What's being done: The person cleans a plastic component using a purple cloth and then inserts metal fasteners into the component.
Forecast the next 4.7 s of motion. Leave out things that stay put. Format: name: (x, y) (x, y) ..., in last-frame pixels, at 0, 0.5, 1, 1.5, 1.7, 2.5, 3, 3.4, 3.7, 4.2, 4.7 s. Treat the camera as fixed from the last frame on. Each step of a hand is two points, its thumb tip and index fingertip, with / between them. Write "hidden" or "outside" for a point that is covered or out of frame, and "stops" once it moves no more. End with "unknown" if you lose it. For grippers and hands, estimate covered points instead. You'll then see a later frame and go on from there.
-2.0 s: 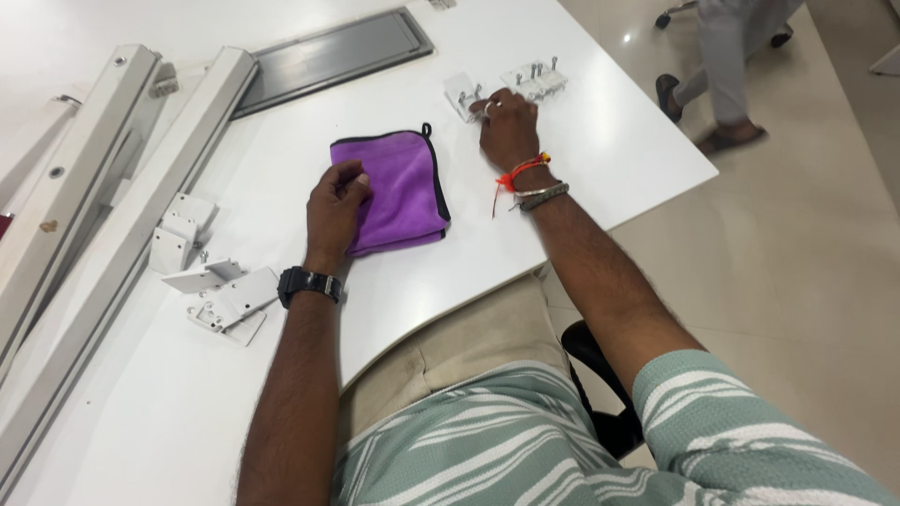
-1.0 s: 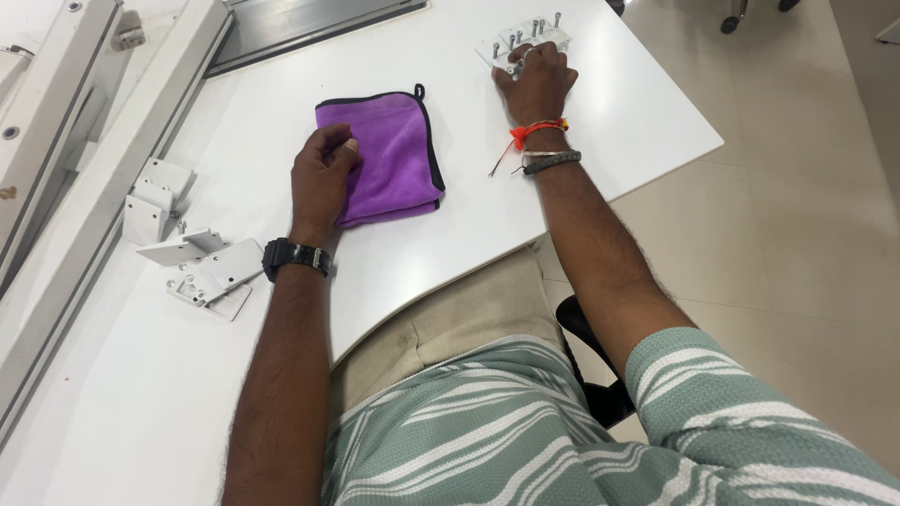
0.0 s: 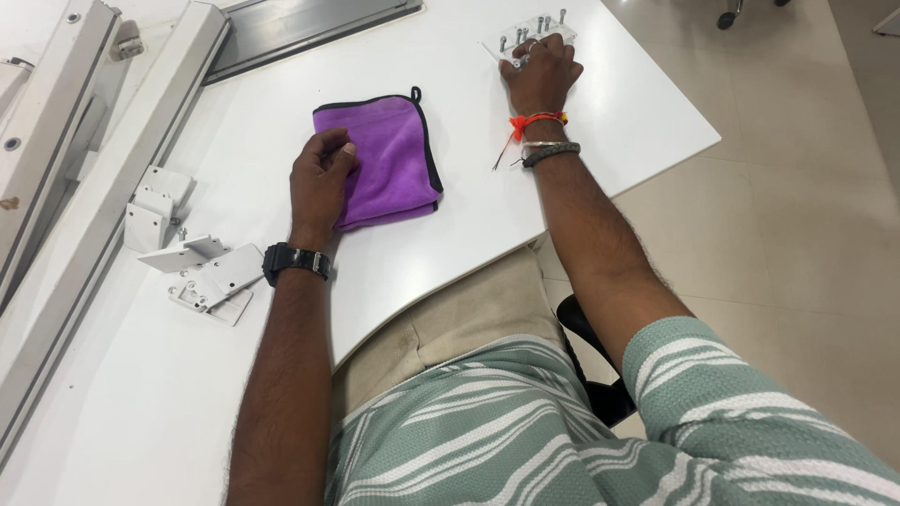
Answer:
purple cloth: (380, 159) (380, 159) (380, 159) (380, 159) (374, 158) (361, 151) (361, 149) (372, 141) (366, 141) (357, 145) (368, 132)
white plastic bracket: (179, 256) (179, 256) (179, 256) (179, 256) (179, 256) (163, 205) (153, 168) (315, 168) (292, 159) (267, 153) (286, 146)
left hand: (349, 146)/(345, 132) (350, 147)/(345, 132) (349, 147)/(345, 132) (351, 149)/(344, 131) (391, 185)/(373, 145) (247, 246)/(213, 197) (177, 160)/(163, 157) (314, 145)/(317, 145) (299, 147)/(299, 146) (275, 142)/(272, 147) (293, 143)/(278, 140)
right hand: (503, 66)/(517, 58) (506, 65)/(520, 56) (513, 68)/(576, 32) (496, 44)/(524, 39) (417, 117)/(428, 101) (362, 179)/(362, 155) (365, 174)/(369, 155) (376, 208)/(371, 178) (379, 206)/(363, 169) (378, 158)/(369, 141) (326, 195)/(324, 168)

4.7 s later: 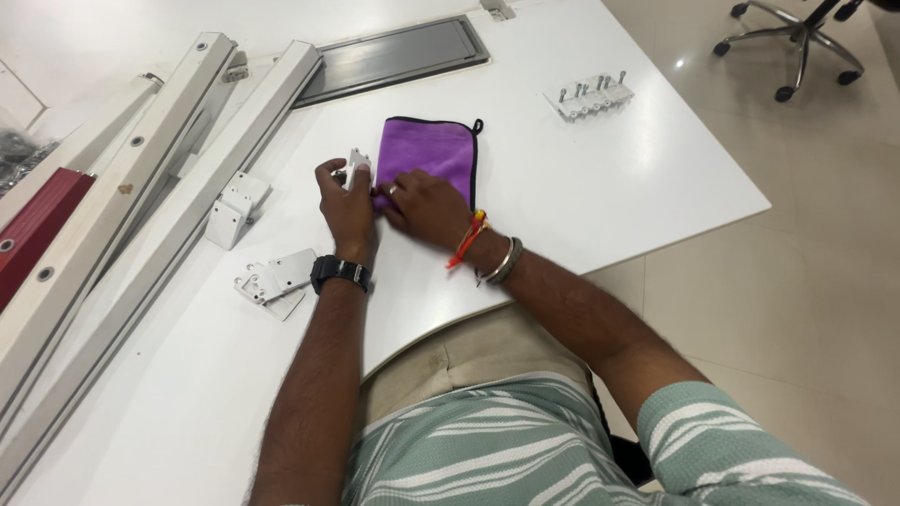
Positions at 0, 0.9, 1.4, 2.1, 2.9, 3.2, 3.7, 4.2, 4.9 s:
purple cloth: (427, 160) (438, 146) (447, 135) (444, 144) (455, 144) (451, 147) (454, 150) (444, 145) (443, 143)
white plastic bracket: (357, 167) (392, 158) (402, 161) (382, 156) (389, 168) (390, 165) (385, 168) (389, 165) (392, 166)
left hand: (361, 165)/(347, 161) (389, 166)/(393, 144) (400, 177)/(405, 154) (379, 162)/(385, 157) (386, 167)/(393, 158) (390, 168)/(394, 157) (381, 166)/(397, 163) (390, 168)/(390, 161) (390, 171)/(380, 152)
right hand: (383, 213)/(384, 189) (410, 173)/(406, 152) (420, 166)/(415, 155) (405, 189)/(403, 161) (425, 170)/(410, 164) (424, 172)/(415, 155) (415, 170)/(406, 164) (415, 171)/(403, 165) (419, 166)/(417, 158)

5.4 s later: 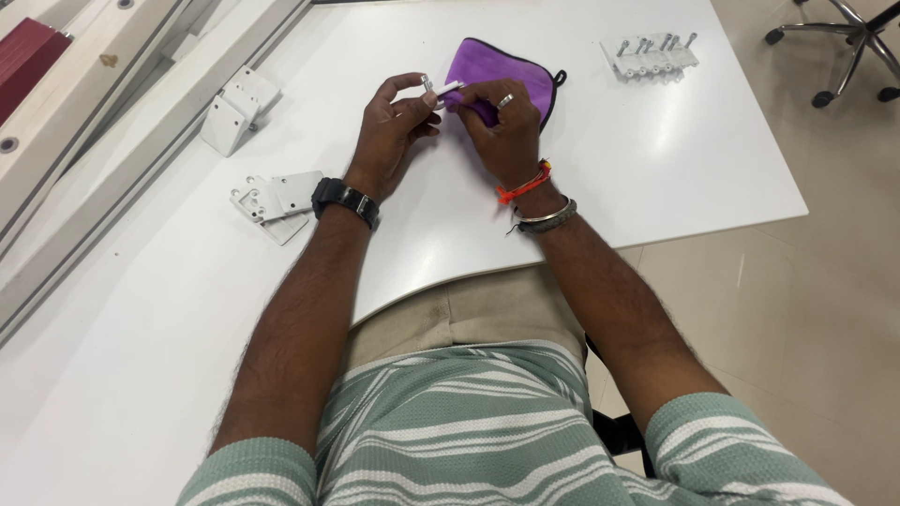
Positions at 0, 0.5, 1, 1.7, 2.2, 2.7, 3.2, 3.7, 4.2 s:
white plastic bracket: (439, 93) (441, 97) (437, 97) (440, 95) (420, 100) (423, 100) (424, 99) (420, 95) (416, 95)
left hand: (432, 101)/(424, 83) (434, 103)/(430, 85) (432, 100)/(428, 85) (433, 102)/(428, 84) (436, 114)/(405, 67) (418, 95)/(415, 69) (418, 95)/(418, 70) (417, 95)/(413, 63) (408, 85)/(425, 70)
right hand: (462, 105)/(467, 98) (459, 108)/(465, 101) (458, 109)/(468, 103) (459, 107)/(466, 93) (466, 111)/(453, 101) (458, 115)/(445, 109) (461, 108)/(453, 102) (457, 117)/(443, 112) (448, 124)/(437, 120)

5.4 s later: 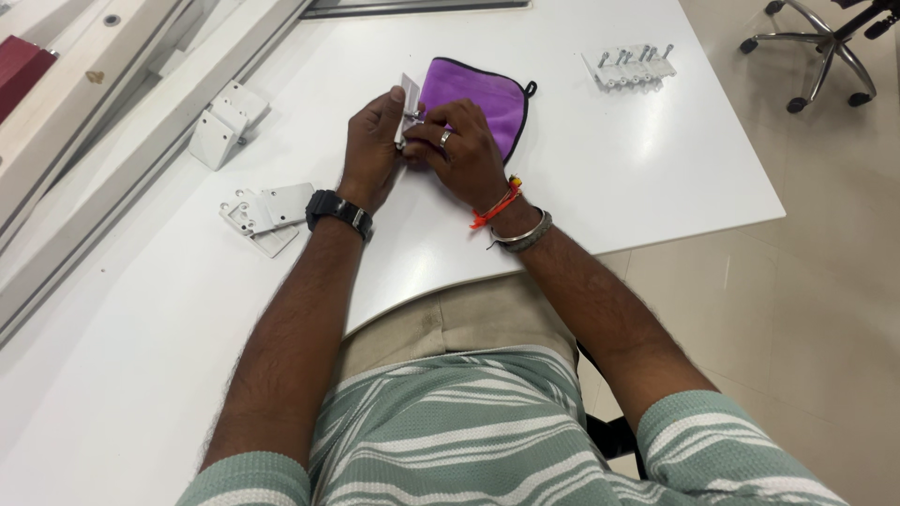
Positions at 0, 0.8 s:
right hand: (407, 150)/(412, 135) (428, 138)/(417, 134)

